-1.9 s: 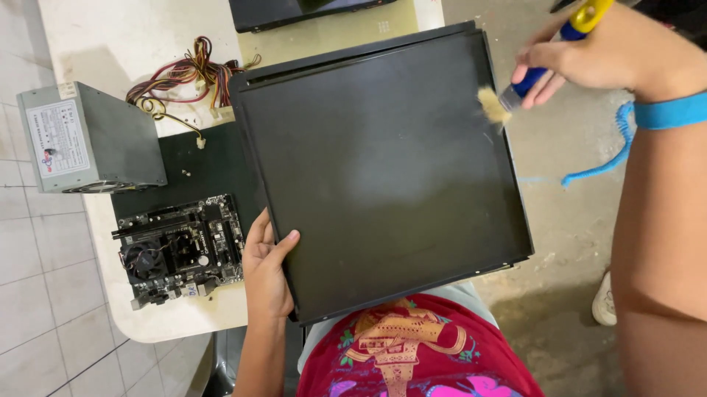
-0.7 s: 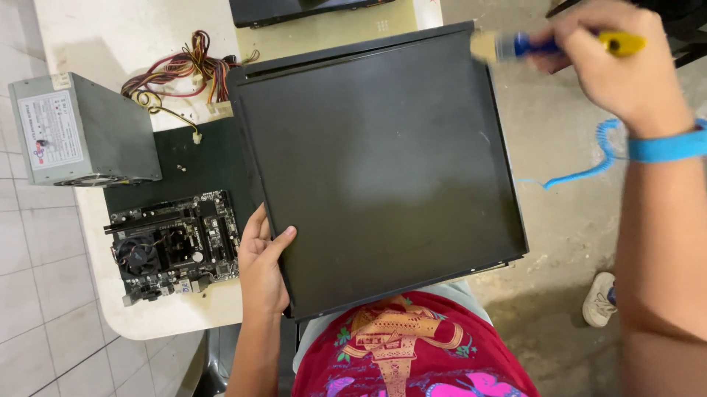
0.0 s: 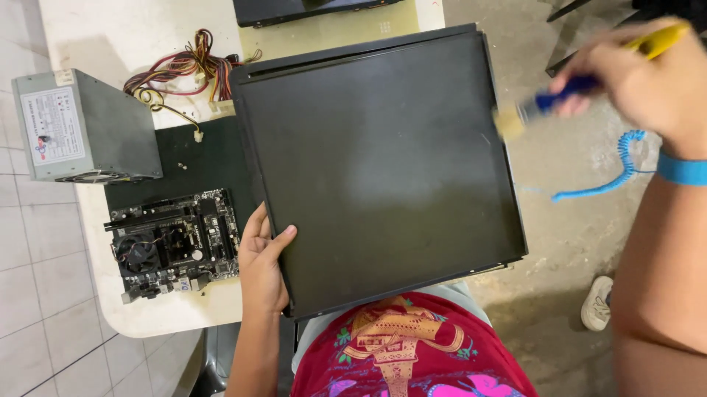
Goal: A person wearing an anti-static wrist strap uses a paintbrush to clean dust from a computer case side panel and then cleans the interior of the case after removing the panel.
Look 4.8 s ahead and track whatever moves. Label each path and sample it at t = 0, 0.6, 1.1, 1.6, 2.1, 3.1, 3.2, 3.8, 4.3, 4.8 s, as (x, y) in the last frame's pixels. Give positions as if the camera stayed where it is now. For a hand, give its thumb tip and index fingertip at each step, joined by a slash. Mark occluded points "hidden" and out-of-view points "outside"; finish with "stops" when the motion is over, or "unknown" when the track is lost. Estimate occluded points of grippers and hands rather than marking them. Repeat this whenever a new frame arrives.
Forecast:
blue and yellow paintbrush: (589, 79) (570, 12) (533, 5) (351, 65) (412, 49) (481, 32) (413, 46) (501, 28) (266, 172) (442, 110)
black case side panel: (380, 173) (385, 175) (370, 177) (367, 172) (371, 186) (380, 177) (380, 177) (385, 176) (385, 173) (389, 180)
left hand: (292, 228)/(274, 200) (291, 228)/(274, 201) (285, 229)/(266, 202) (287, 231)/(267, 204) (290, 230)/(270, 205) (297, 225)/(282, 197) (297, 224)/(282, 196) (295, 224)/(280, 199) (259, 216)/(281, 199) (274, 220)/(282, 204)
right hand: (585, 58)/(561, 79) outside/(547, 16) (512, 8)/outside (380, 75)/(363, 52) (399, 49)/(398, 43) (462, 30)/(466, 27) (397, 44)/(393, 39) (483, 27)/(476, 34) (271, 177)/(267, 174) (434, 116)/(427, 105)

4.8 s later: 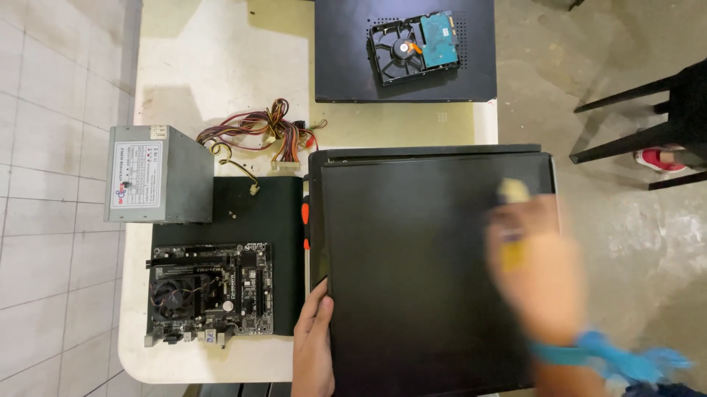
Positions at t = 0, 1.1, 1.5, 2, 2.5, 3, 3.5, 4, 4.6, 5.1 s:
blue and yellow paintbrush: (511, 226) (342, 330) (570, 273) (353, 343) (603, 312) (365, 366) (535, 379) outside outside (530, 248)
black case side panel: (443, 276) (440, 274) (441, 276) (441, 274) (439, 275) (439, 271) (435, 273) (427, 268) (421, 264) (427, 267)
left hand: (326, 298)/(331, 278) (310, 295)/(327, 275) (309, 296)/(329, 274) (311, 297)/(323, 274) (315, 297)/(326, 274) (311, 297)/(326, 272) (322, 297)/(325, 272) (319, 297)/(318, 273) (315, 302)/(315, 273) (324, 300)/(317, 274)
right hand: (503, 230)/(495, 217) (364, 339)/(343, 326) (552, 274)/(544, 269) (354, 345)/(354, 346) (575, 304)/(561, 311) (371, 376)/(354, 359) (519, 370)/(507, 372) outside outside (526, 255)/(534, 230)

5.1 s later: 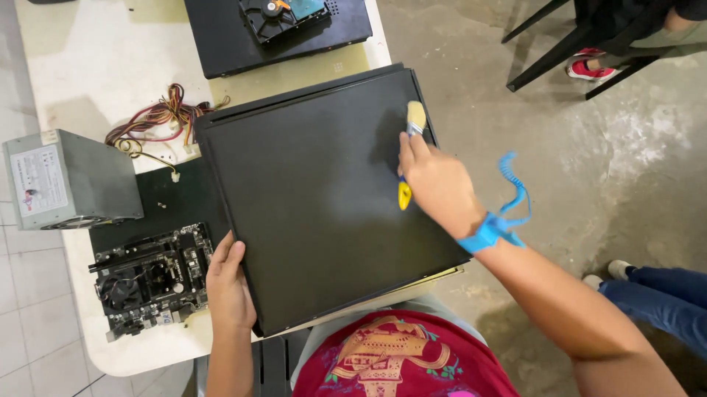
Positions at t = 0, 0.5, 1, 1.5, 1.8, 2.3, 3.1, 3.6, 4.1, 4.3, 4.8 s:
blue and yellow paintbrush: (410, 154) (486, 292) (417, 125) (516, 248) (481, 252) (485, 239) (484, 105) (560, 204) (513, 241) (590, 241) (511, 228)
black case side panel: (336, 198) (340, 202) (343, 199) (338, 201) (338, 202) (341, 201) (350, 198) (348, 200) (348, 202) (346, 200) (360, 192)
right hand: (409, 162)/(408, 137) (472, 284)/(466, 268) (418, 132)/(415, 115) (503, 258)/(511, 275) (475, 256)/(489, 262) (470, 248)/(479, 257) (473, 117)/(461, 103) (535, 217)/(523, 205) (502, 248)/(493, 254) (573, 253)/(578, 273) (503, 235)/(494, 207)

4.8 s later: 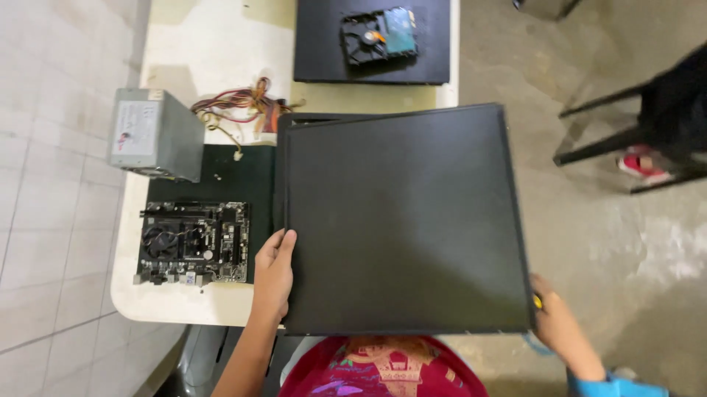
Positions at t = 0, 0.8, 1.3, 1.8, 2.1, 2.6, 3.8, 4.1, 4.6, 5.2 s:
blue and yellow paintbrush: (536, 300) (543, 298) (534, 316) (537, 321) (552, 318) (564, 247) (313, 220) (309, 161) (332, 127) (338, 161)
black case side panel: (403, 223) (388, 30) (378, 31) (382, 26) (373, 37) stops
left hand: (292, 231)/(295, 227) (304, 29)/(304, 31) (306, 38)/(297, 44) (318, 38)/(297, 34) (279, 7)/(282, 11) (259, 153)/(260, 153) (243, 244)/(274, 227) (247, 244)/(274, 227) (250, 243)/(273, 228) (263, 240)/(276, 228)
right hand: (526, 304)/(524, 274) (522, 284)/(517, 286) (516, 307)/(514, 309) (521, 313)/(519, 315) (541, 300)/(545, 307) (551, 254)/(555, 246) (311, 216)/(299, 209) (308, 167)/(299, 158) (326, 138)/(315, 124) (339, 171)/(329, 155)

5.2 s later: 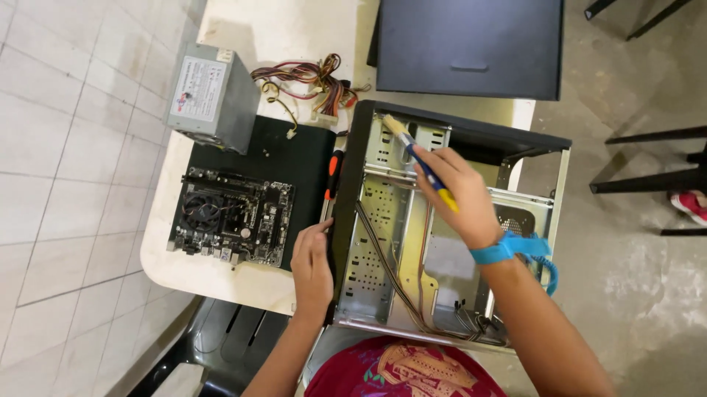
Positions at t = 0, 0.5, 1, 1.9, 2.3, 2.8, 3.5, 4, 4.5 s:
blue and yellow paintbrush: (421, 163) (427, 170) (426, 173) (485, 157) (468, 157) (449, 130) (434, 144) (415, 165) (570, 202)
left hand: (322, 233)/(333, 221) (344, 237)/(334, 223) (345, 238)/(333, 222) (358, 245)/(335, 223) (358, 245)/(333, 224) (350, 243)/(335, 224) stops
right hand: (419, 174)/(412, 154) (423, 188)/(419, 159) (415, 191)/(417, 162) (470, 158)/(462, 150) (460, 158)/(459, 157) (430, 125)/(426, 137) (418, 151)/(412, 139) (413, 181)/(410, 149) (555, 199)/(563, 181)

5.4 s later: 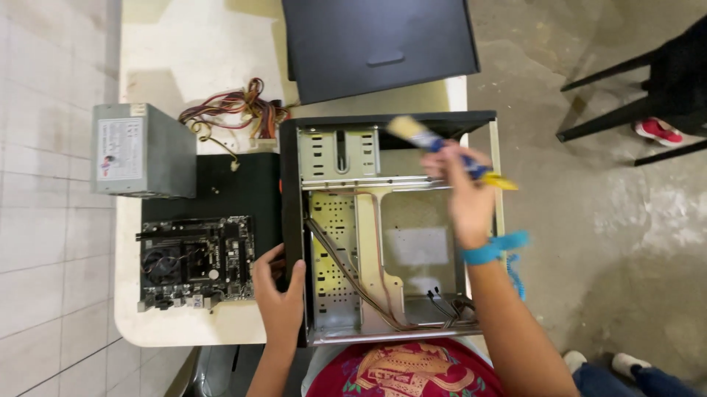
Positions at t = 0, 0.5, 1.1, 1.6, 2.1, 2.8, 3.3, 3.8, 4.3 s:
blue and yellow paintbrush: (453, 154) (530, 153) (547, 161) (568, 242) (556, 222) (524, 251) (535, 296) (520, 381) (391, 358)
right hand: (449, 152)/(447, 147) (525, 154)/(519, 141) (533, 155)/(530, 167) (549, 225)/(545, 244) (542, 218)/(537, 222) (517, 258)/(514, 248) (524, 300)/(518, 294) (512, 396)/(492, 372) (388, 372)/(377, 360)

